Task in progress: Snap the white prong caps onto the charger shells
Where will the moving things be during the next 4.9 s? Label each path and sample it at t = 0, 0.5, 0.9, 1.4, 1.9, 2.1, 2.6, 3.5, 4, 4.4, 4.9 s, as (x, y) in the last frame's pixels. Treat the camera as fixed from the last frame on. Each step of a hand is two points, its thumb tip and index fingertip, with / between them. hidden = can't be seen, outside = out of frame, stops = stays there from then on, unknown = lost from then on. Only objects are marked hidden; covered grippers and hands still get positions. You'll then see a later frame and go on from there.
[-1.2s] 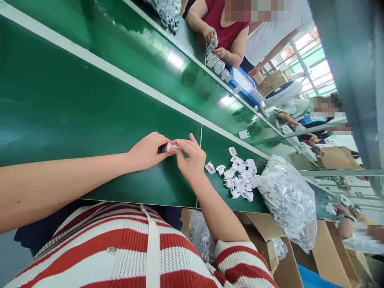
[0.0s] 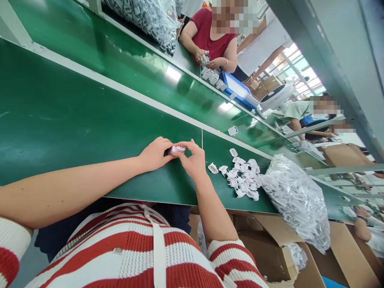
white charger shell: (172, 150) (177, 152) (177, 145) (192, 147) (188, 142) (169, 112) (134, 68) (111, 60) (111, 60) hidden hidden
white prong cap: (178, 149) (184, 145) (194, 144) (224, 139) (212, 129) (197, 100) (155, 59) (145, 55) hidden hidden hidden
white charger shell: (233, 130) (233, 130) (233, 130) (233, 130) (233, 130) (233, 130) (233, 130) (204, 124) (185, 147) (182, 147) (177, 148)
white prong cap: (213, 168) (213, 168) (201, 153) (198, 148) (195, 142) (194, 140) (191, 142) (206, 137) (190, 143) (191, 143) (185, 145)
left hand: (178, 156)/(177, 153) (177, 153)/(175, 144) (178, 148)/(170, 138) (188, 144)/(184, 143) (185, 139)/(178, 138) (170, 113)/(160, 106) (142, 75)/(123, 57) (194, 128)/(193, 120) (184, 154)/(180, 147) (183, 155)/(181, 147) (182, 154)/(179, 151)
right hand: (175, 152)/(175, 148) (206, 170)/(215, 161) (201, 156)/(203, 151) (181, 156)/(187, 136) (183, 147)/(188, 132) (190, 140)/(191, 132) (189, 143)/(186, 138) (214, 132)/(206, 129) (193, 142)/(193, 138) (192, 144)/(193, 137) (187, 146)/(185, 144)

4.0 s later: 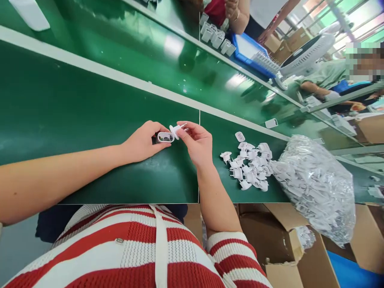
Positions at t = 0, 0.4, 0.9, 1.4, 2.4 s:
white charger shell: (164, 138) (161, 138) (156, 138) stops
white prong cap: (175, 131) (175, 131) (168, 134) (163, 137) (164, 137)
left hand: (170, 146)/(168, 136) (170, 146)/(169, 136) (169, 145)/(167, 141) stops
right hand: (178, 130)/(180, 124) (176, 133)/(180, 122) (172, 136)/(169, 132) (169, 137)/(163, 135) (170, 134)/(164, 134)

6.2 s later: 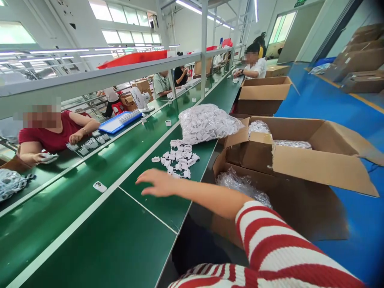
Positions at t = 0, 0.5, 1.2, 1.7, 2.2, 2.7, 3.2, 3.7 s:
clear bag of prong caps: (208, 124) (204, 124) (202, 124) (201, 125) (200, 124) (200, 125) (198, 127) (196, 129)
right hand: (145, 194)/(139, 185) (224, 131)/(224, 128) (216, 127)/(216, 130) (208, 129)/(209, 124) (206, 129)/(206, 122) (207, 124)/(207, 122) (216, 126)/(211, 122) (216, 127)/(210, 123)

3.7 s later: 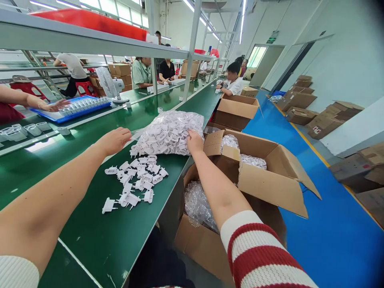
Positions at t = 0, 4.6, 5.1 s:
white charger shell: (130, 128) (130, 128) outside
right hand: (191, 137)/(186, 131) outside outside

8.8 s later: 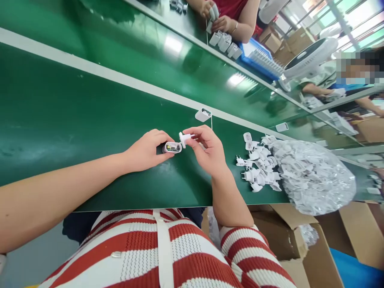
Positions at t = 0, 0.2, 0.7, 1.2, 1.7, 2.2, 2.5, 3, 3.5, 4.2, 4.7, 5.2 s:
white charger shell: (172, 147) (168, 148) (165, 149) (169, 149) (162, 150) (161, 149) (160, 149) (160, 149) (158, 150) (172, 151) (143, 54) (120, 29)
white prong cap: (185, 139) (174, 145) (170, 146) (179, 139) (167, 148) (167, 147) (165, 147) (165, 147) (162, 149) (178, 149) (161, 34) outside
left hand: (176, 154)/(174, 147) (175, 154)/(174, 148) (175, 154)/(176, 146) (173, 155)/(177, 147) (174, 154)/(175, 150) (175, 154)/(175, 150) (174, 154)/(174, 150) (173, 154)/(175, 150) (174, 154)/(174, 150) (170, 155)/(175, 147) (144, 69)/(136, 61) (158, 67)/(135, 28)
right hand: (187, 140)/(184, 134) (179, 145)/(175, 141) (178, 145)/(170, 141) (186, 139)/(183, 133) (177, 145)/(169, 142) (179, 146)/(171, 142) (177, 146)/(169, 143) (177, 145)/(170, 144) (178, 144)/(172, 144) (164, 149)/(166, 139) (246, 132)/(251, 127) (245, 137)/(240, 132)

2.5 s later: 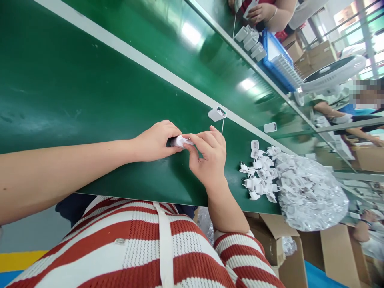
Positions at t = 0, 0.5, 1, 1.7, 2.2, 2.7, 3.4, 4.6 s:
white charger shell: (175, 142) (175, 142) (173, 143) (189, 146) (173, 30) outside outside hidden
white charger shell: (217, 114) (217, 114) (217, 114) (217, 114) (217, 114) (217, 114) (202, 127) (207, 132)
white prong cap: (182, 142) (182, 141) (181, 143) (204, 147) (211, 3) outside outside hidden
left hand: (184, 149)/(184, 145) (183, 149)/(184, 145) (183, 149)/(183, 145) (180, 149)/(185, 142) (167, 50)/(158, 39) (183, 51)/outside (197, 133)/(204, 117) outside
right hand: (190, 142)/(182, 137) (190, 140)/(182, 139) (191, 140)/(183, 138) (175, 143)/(178, 132) (257, 140)/(263, 135) (254, 144)/(250, 138) (246, 136)/(244, 127) (259, 137)/(251, 127)

